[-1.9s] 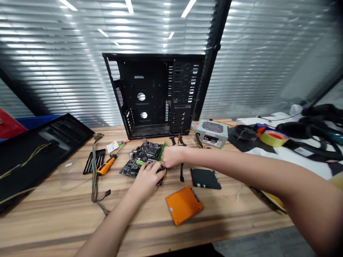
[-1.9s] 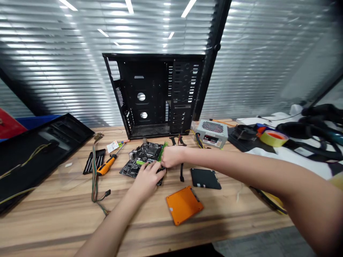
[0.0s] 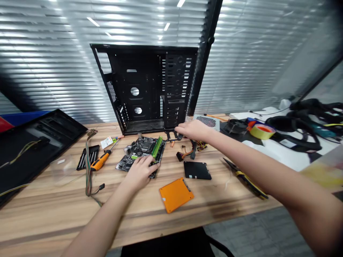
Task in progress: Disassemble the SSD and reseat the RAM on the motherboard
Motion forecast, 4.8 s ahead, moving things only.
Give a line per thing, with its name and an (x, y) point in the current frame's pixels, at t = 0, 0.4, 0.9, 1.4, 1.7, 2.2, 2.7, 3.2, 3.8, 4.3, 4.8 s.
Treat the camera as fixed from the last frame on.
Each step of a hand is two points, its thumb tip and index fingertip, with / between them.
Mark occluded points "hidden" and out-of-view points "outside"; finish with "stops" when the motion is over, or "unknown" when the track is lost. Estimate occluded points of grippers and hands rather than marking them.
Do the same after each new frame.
black motherboard with green slots: (142, 155) (143, 155) (143, 155) (143, 155) (143, 155) (144, 156) (144, 155) (145, 156) (146, 155) (147, 155) (149, 153)
green RAM stick: (160, 148) (160, 148) (160, 148) (160, 148) (160, 148) (160, 148) (160, 148) (161, 146) (158, 143) (154, 141) (146, 140)
multicolored power supply cable bundle: (191, 150) (187, 151) (185, 151) (182, 152) (183, 152) (183, 153) (183, 152) (184, 152) (199, 149) stops
left hand: (148, 172)/(159, 165) (160, 180)/(160, 165) (161, 182)/(162, 162) (159, 181)/(162, 157) (159, 184)/(158, 154) (159, 183)/(159, 156) (158, 182)/(158, 159) (141, 155)/(141, 145) (130, 156)/(131, 151) (137, 156)/(133, 151) (142, 155)/(141, 157)
right hand: (182, 131)/(179, 131) (169, 139)/(169, 136) (178, 142)/(176, 141) (179, 143)/(177, 143) (179, 143)/(178, 143) (179, 143)/(179, 143) (180, 143)/(179, 144) (179, 146)/(176, 146) (159, 172)/(160, 165) (164, 162)/(168, 157) (169, 156)/(173, 155)

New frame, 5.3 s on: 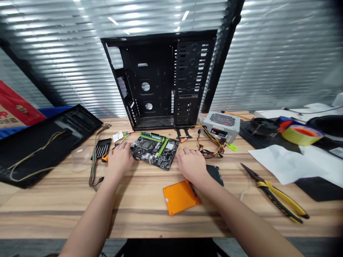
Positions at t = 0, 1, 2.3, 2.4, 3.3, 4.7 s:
green RAM stick: (152, 136) (144, 138) (146, 141) (146, 140) (145, 140) (143, 139)
multicolored power supply cable bundle: (212, 151) (212, 151) (212, 151) (212, 151) (212, 151) (199, 151)
left hand: (131, 150)/(133, 147) (135, 153)/(134, 154) (139, 154)/(135, 155) (144, 149)/(140, 151) (154, 156)/(153, 159) (153, 152)/(153, 153)
right hand: (178, 155)/(181, 155) (168, 164)/(165, 158) (164, 171)/(159, 162) (163, 172)/(159, 162) (173, 164)/(165, 155) (204, 141)/(205, 141)

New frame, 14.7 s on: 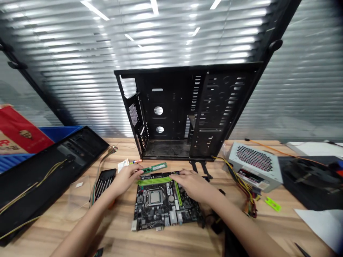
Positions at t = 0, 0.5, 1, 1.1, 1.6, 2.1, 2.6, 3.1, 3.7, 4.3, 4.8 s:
green RAM stick: (154, 168) (154, 168) (151, 167) (150, 167) (151, 170) (152, 170) (151, 170) (149, 159) (161, 197) (159, 203) (156, 202)
left hand: (143, 171)/(143, 174) (143, 170)/(143, 175) (136, 175)/(141, 176) (136, 177)/(142, 177) (137, 180)/(141, 179) (136, 179)/(141, 178) (137, 178)/(141, 177) (140, 169)/(139, 169) (152, 193)/(147, 197) (146, 198)/(146, 202) (135, 176)/(131, 180)
right hand: (187, 184)/(170, 177) (183, 184)/(168, 179) (185, 185)/(170, 178) (186, 186)/(170, 178) (189, 185)/(170, 176) (188, 188)/(169, 177) (186, 187)/(169, 177) (178, 179)/(175, 176) (181, 175)/(182, 179) (181, 177)/(184, 182) (178, 181)/(180, 184)

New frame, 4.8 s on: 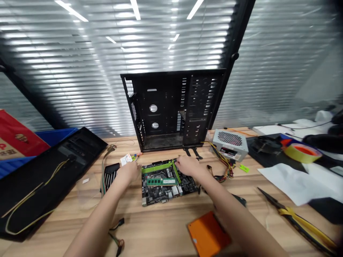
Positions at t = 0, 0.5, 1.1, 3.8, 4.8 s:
left hand: (140, 164)/(136, 170) (142, 166)/(141, 172) (146, 170)/(143, 169) (145, 165)/(142, 169) (144, 164)/(142, 171)
right hand: (176, 162)/(178, 165) (170, 160)/(175, 161) (170, 159)/(174, 162) (168, 176)/(168, 171) (165, 186)/(165, 180)

